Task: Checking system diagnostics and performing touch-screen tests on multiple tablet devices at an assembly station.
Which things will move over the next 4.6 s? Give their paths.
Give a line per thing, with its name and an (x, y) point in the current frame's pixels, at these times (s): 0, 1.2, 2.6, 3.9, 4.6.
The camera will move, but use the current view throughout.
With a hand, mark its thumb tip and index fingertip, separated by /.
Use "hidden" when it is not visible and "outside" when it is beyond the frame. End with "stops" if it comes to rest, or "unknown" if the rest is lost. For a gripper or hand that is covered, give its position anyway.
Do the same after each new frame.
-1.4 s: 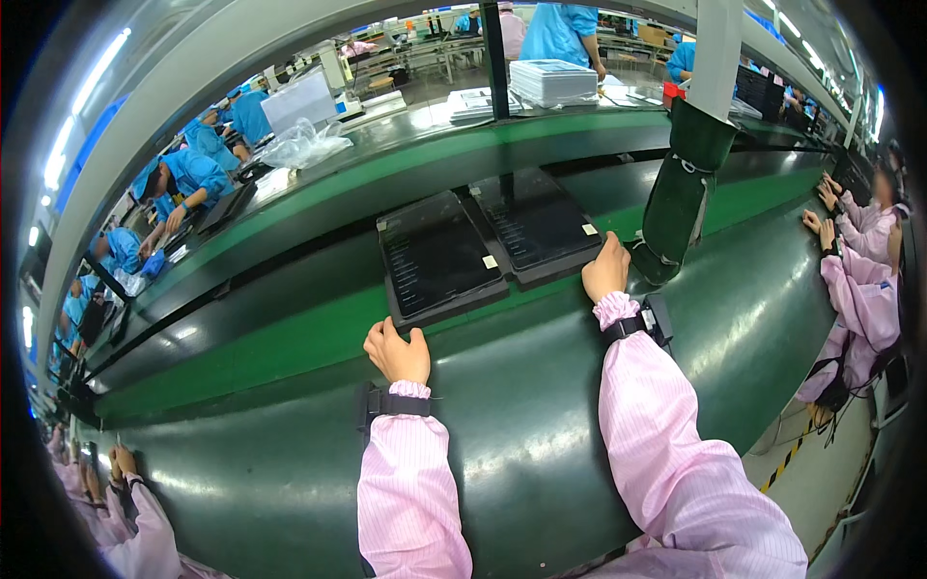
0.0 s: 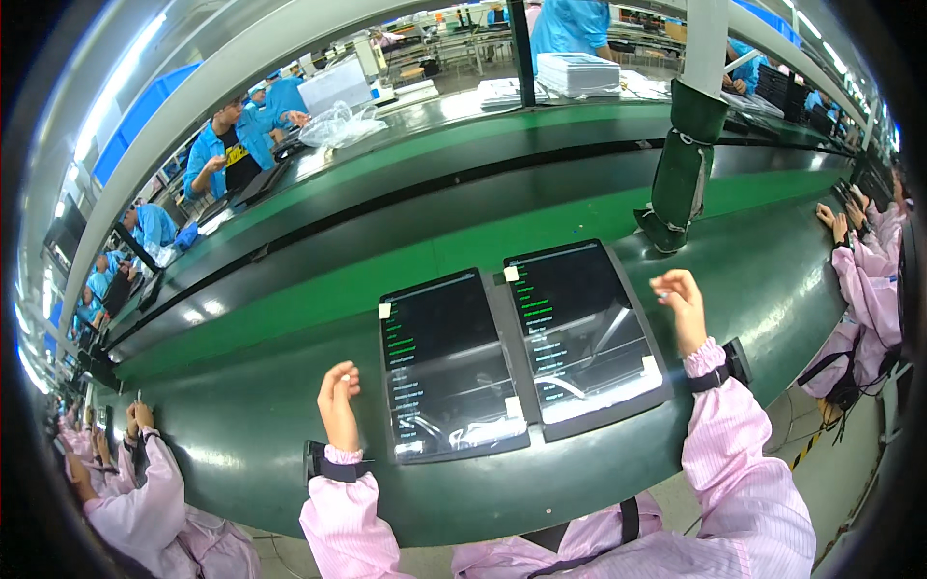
left hand: (343, 376)/(357, 370) (397, 385)/(365, 344) (392, 393)/(366, 348) unknown
right hand: (668, 295)/(665, 279) (640, 308)/(641, 268) (635, 317)/(636, 278) (629, 331)/(621, 309) (644, 314)/(637, 296)

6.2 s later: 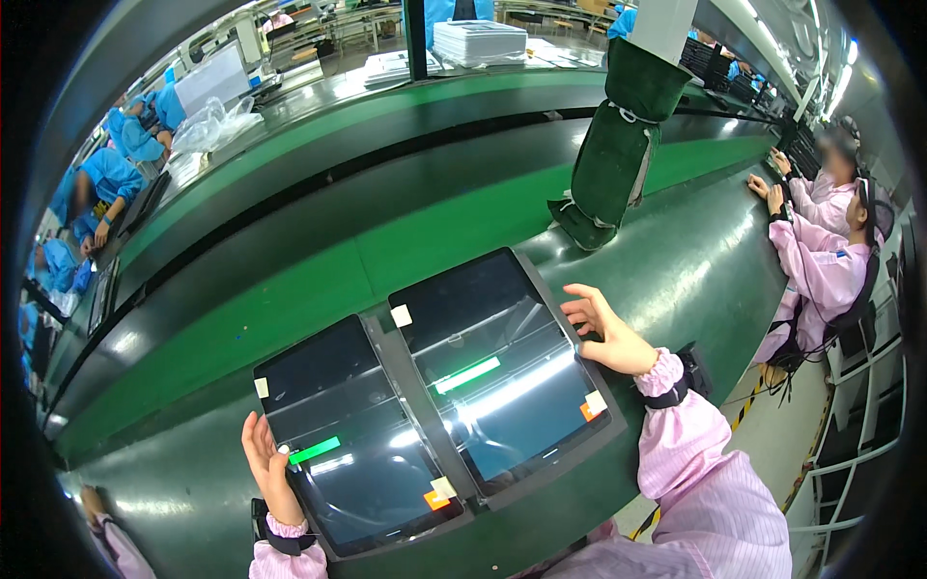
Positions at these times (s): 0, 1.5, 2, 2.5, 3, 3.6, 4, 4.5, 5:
right hand: (579, 356)/(563, 292) (566, 313)/(547, 283) (555, 331)/(537, 293) (543, 326)/(535, 293) (542, 327)/(535, 293) (556, 321)/(539, 294) (560, 320)/(545, 289) (565, 330)/(548, 299) (567, 330)/(552, 299)

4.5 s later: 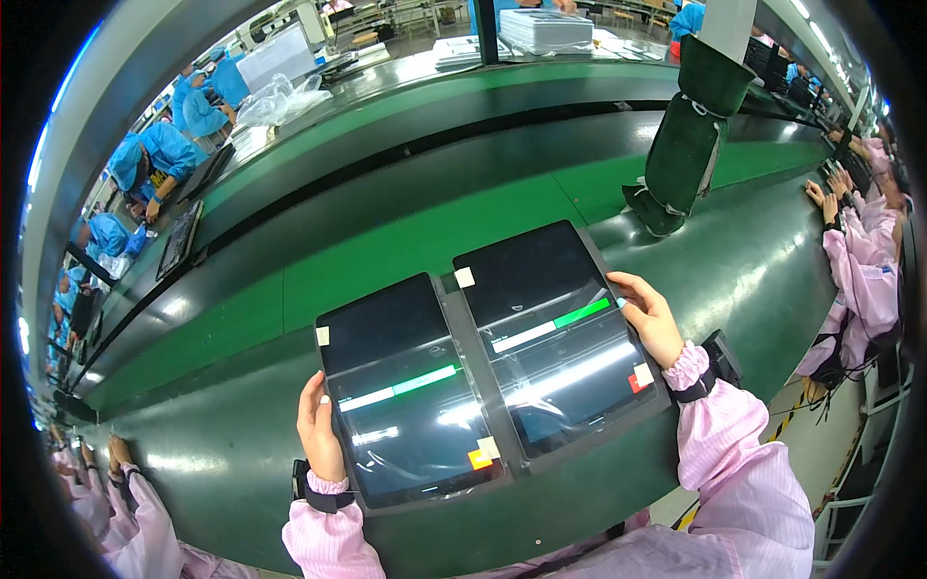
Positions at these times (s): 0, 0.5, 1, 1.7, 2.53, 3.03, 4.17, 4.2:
left hand: (324, 401)/(321, 374) (328, 402)/(322, 374) (329, 402)/(322, 375) (329, 402)/(322, 375) (328, 400)/(322, 375) (328, 401)/(320, 374) (372, 480)/(320, 400) (358, 467)/(316, 397)

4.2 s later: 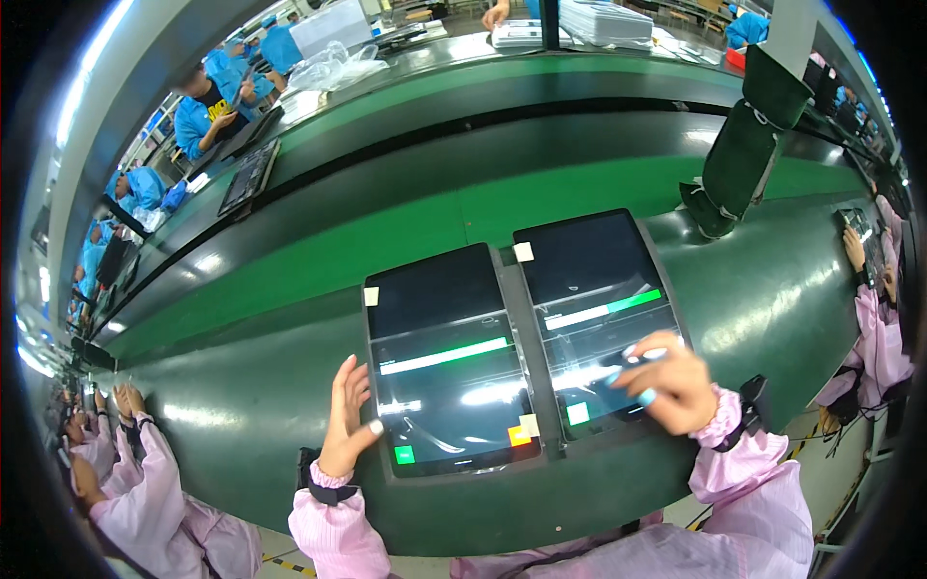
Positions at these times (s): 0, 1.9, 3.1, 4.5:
right hand: (646, 392)/(634, 387) (669, 303)/(670, 269) (662, 315)/(667, 271) (662, 315)/(668, 272)

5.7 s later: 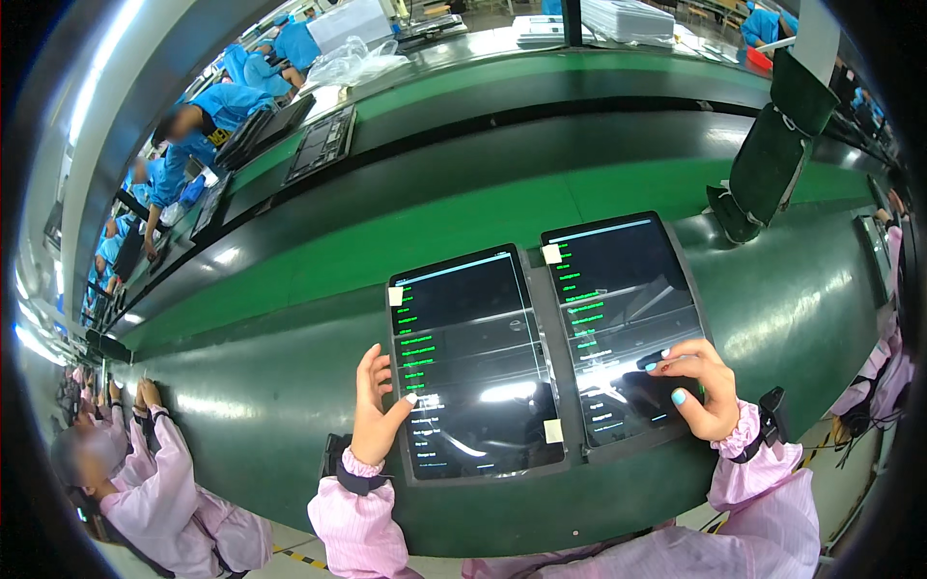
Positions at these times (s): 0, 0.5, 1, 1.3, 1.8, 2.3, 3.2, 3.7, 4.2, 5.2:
left hand: (410, 399)/(377, 346) (392, 397)/(372, 355) (388, 400)/(369, 361) (385, 398)/(371, 361) (313, 378)/(321, 362) (304, 382)/(315, 362) (434, 456)/(388, 358) (400, 396)/(377, 353) unknown
right hand: (678, 394)/(667, 371) (705, 322)/(708, 283) (696, 328)/(702, 284) (694, 331)/(700, 289) (678, 353)/(674, 314) (663, 371)/(666, 319) (720, 292)/(707, 281) (676, 406)/(666, 390) (643, 446)/(630, 425) (442, 346)/(436, 326)

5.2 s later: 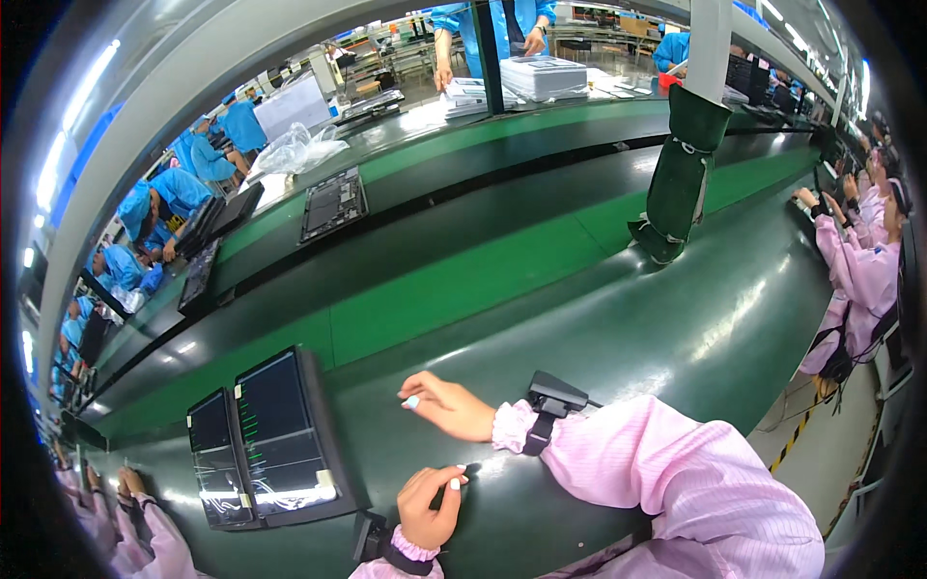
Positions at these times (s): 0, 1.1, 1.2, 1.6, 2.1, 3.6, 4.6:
left hand: (454, 480)/(459, 472) (473, 325)/(470, 310) (474, 324)/(470, 309) (472, 328)/(466, 311) (465, 330)/(457, 313) (458, 330)/(454, 327) (458, 335)/(452, 334)
right hand: (417, 403)/(408, 387) (508, 292)/(501, 296) (508, 292)/(501, 295) (509, 298)/(505, 299) (500, 300)/(499, 302) (467, 330)/(471, 324) (465, 326)/(465, 327)

